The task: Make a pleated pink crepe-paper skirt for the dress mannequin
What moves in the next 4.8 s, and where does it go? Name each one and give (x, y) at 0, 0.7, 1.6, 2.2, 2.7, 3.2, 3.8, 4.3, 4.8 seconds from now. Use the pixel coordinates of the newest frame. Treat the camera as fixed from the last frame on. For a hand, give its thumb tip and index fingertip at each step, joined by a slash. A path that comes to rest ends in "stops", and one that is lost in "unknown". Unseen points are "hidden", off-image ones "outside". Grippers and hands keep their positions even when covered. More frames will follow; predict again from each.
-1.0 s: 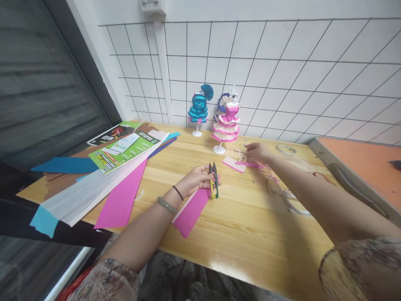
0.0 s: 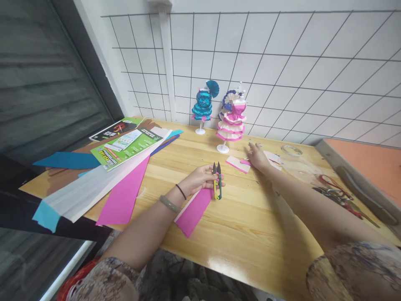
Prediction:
yellow and black thread snips: (217, 181) (217, 182) (216, 181) (217, 175) (240, 175) (249, 176) (250, 178) (247, 182) (247, 180)
pink crepe strip with pale edge: (194, 212) (194, 212) (194, 212) (194, 212) (194, 212) (204, 204) (215, 207) (211, 213) (211, 201)
left hand: (222, 178)/(219, 172) (221, 178)/(220, 172) (221, 177)/(218, 171) (216, 167)/(215, 166) (217, 172)/(214, 165) (214, 180)/(211, 176) (230, 189)/(227, 178) (236, 194)/(235, 199) (224, 173)/(222, 179)

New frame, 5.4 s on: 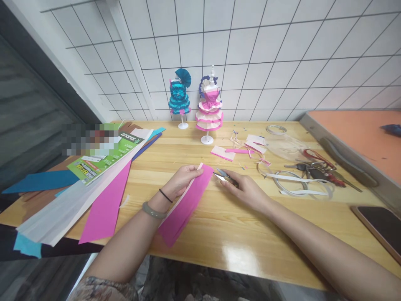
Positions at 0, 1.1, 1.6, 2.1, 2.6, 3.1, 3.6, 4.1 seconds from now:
yellow and black thread snips: (225, 176) (223, 177) (221, 178) (221, 178) (219, 178) (218, 177) stops
pink crepe strip with pale edge: (187, 203) (189, 211) stops
left hand: (206, 171)/(204, 175) (212, 186)/(214, 177) (212, 185)/(214, 177) (212, 186)/(215, 177) (214, 188)/(216, 179) (215, 189)/(217, 179) stops

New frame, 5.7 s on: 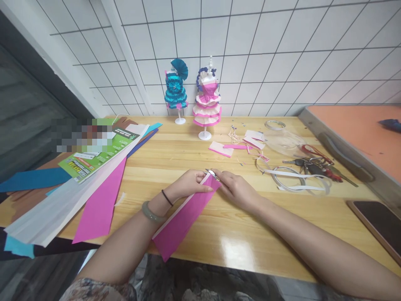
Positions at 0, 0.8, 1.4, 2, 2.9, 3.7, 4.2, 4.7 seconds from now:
yellow and black thread snips: (212, 174) (229, 161) (239, 162) stops
pink crepe strip with pale edge: (185, 215) (186, 209) (201, 187) (203, 174) (206, 174) (201, 180) (196, 185) (201, 185)
left hand: (214, 191)/(215, 183) (212, 183)/(213, 175) (208, 182)/(209, 175) (195, 177)/(195, 166) (194, 180)/(194, 174) (189, 181)/(190, 176) (182, 182)/(182, 178) (183, 181)/(178, 181)
right hand: (217, 183)/(210, 172) (228, 169)/(227, 162) (228, 165)/(226, 165) (233, 162)/(231, 161) (236, 159)/(237, 160) (234, 162)/(233, 159) (219, 186)/(215, 189) (223, 180)/(222, 181)

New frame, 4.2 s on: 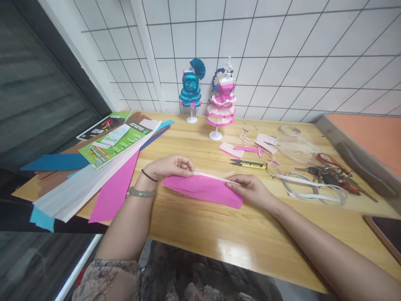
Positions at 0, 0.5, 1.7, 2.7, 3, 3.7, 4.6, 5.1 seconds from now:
pink crepe strip with pale edge: (206, 181) (210, 182) (210, 172) stops
pink crepe strip with pale edge: (204, 195) (204, 195) (204, 195) (208, 183) stops
left hand: (192, 176)/(192, 173) (192, 177)/(187, 176) (189, 166)/(190, 158) (205, 176)/(204, 171) (196, 177)/(201, 168) (185, 173)/(175, 173) stops
right hand: (228, 185)/(223, 187) (232, 179)/(231, 181) (237, 174)/(233, 167) (230, 181)/(226, 173) (229, 178)/(229, 168) (238, 178)/(236, 168) stops

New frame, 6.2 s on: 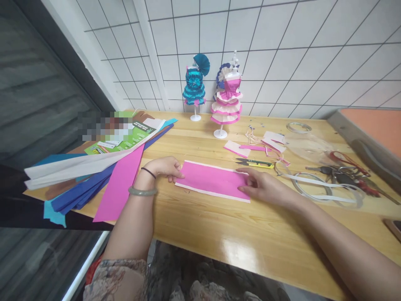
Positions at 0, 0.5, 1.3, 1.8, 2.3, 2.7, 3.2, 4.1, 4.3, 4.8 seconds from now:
pink crepe strip with pale edge: (214, 172) (213, 172) (216, 175) (215, 175) (217, 173) (213, 180) (217, 192) (214, 187) (224, 191) (260, 162)
pink crepe strip with pale edge: (212, 188) (211, 188) (211, 191) (211, 191) (211, 191) (211, 191) (211, 191) (170, 185) (180, 189) (207, 191)
left hand: (185, 179)/(176, 176) (186, 177)/(176, 177) (202, 168)/(200, 169) (200, 169)/(204, 162) (194, 165)/(196, 167) (189, 172)/(191, 173) (190, 185)/(191, 183) (164, 199)/(163, 192) (183, 211)/(183, 201) (225, 225)/(225, 212)
right hand: (242, 188)/(236, 173) (237, 186)/(234, 178) (245, 170)/(241, 166) (244, 172)/(237, 167) (242, 172)/(238, 172) (245, 178)/(241, 179) (252, 191)/(248, 190) (249, 197)/(239, 188) (260, 195)/(251, 187) (280, 150)/(280, 131)

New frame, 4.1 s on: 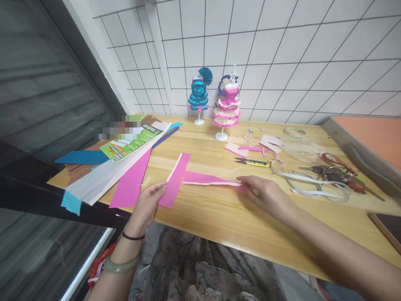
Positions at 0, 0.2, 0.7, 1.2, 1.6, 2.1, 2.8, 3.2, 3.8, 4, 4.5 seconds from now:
pink crepe strip with pale edge: (214, 181) (223, 183) (251, 155) (213, 180) (214, 192) stops
pink crepe strip with pale edge: (175, 180) (184, 184) (208, 186) (219, 202) (217, 206) (221, 208) (218, 206) (218, 206) (216, 204) (215, 205) (212, 200)
left hand: (170, 187)/(169, 183) (187, 197)/(187, 191) (222, 207)/(223, 200) (217, 210)/(223, 207) (201, 182)/(202, 189) (194, 172)/(191, 180) (189, 173)/(186, 178) stops
right hand: (244, 188)/(236, 182) (253, 186)/(246, 180) (266, 144)/(267, 130) (235, 186)/(222, 181) (250, 226)/(231, 218) (253, 222)/(234, 213) (245, 225)/(233, 219) (244, 227)/(233, 223) (245, 230)/(234, 225) (246, 231)/(233, 226) (244, 232)/(233, 230)

